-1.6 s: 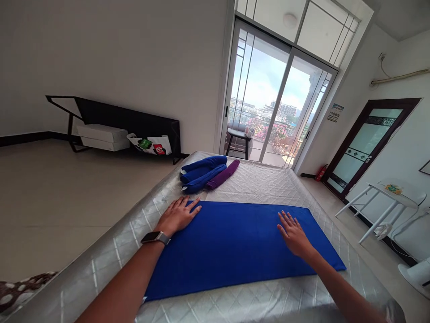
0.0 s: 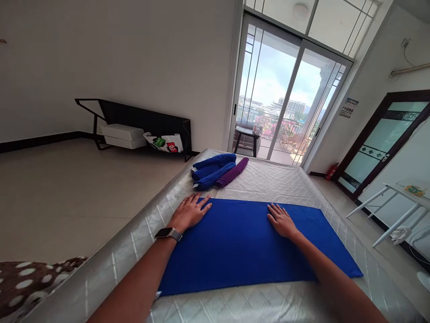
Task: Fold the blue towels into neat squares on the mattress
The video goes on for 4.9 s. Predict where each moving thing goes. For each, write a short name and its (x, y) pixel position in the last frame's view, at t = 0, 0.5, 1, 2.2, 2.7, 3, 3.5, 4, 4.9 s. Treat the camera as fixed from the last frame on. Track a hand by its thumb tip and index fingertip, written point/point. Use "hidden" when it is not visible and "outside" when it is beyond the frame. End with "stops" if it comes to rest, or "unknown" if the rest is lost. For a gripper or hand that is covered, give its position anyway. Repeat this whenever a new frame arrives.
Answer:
right hand: (267, 214)/(267, 205) (312, 212)/(313, 206) (274, 210)/(273, 200) (305, 209)/(306, 204) (263, 213)/(263, 204) (303, 210)/(304, 204) (303, 208)/(304, 200) (275, 217)/(278, 207) (278, 239)/(279, 221)

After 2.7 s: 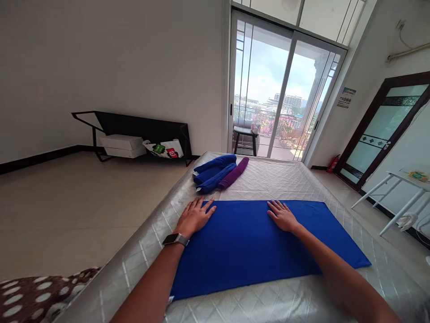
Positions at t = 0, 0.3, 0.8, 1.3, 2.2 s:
right hand: (267, 211)/(267, 201) (307, 205)/(307, 199) (306, 203)/(307, 194) (279, 213)/(282, 203) (285, 235)/(284, 217)

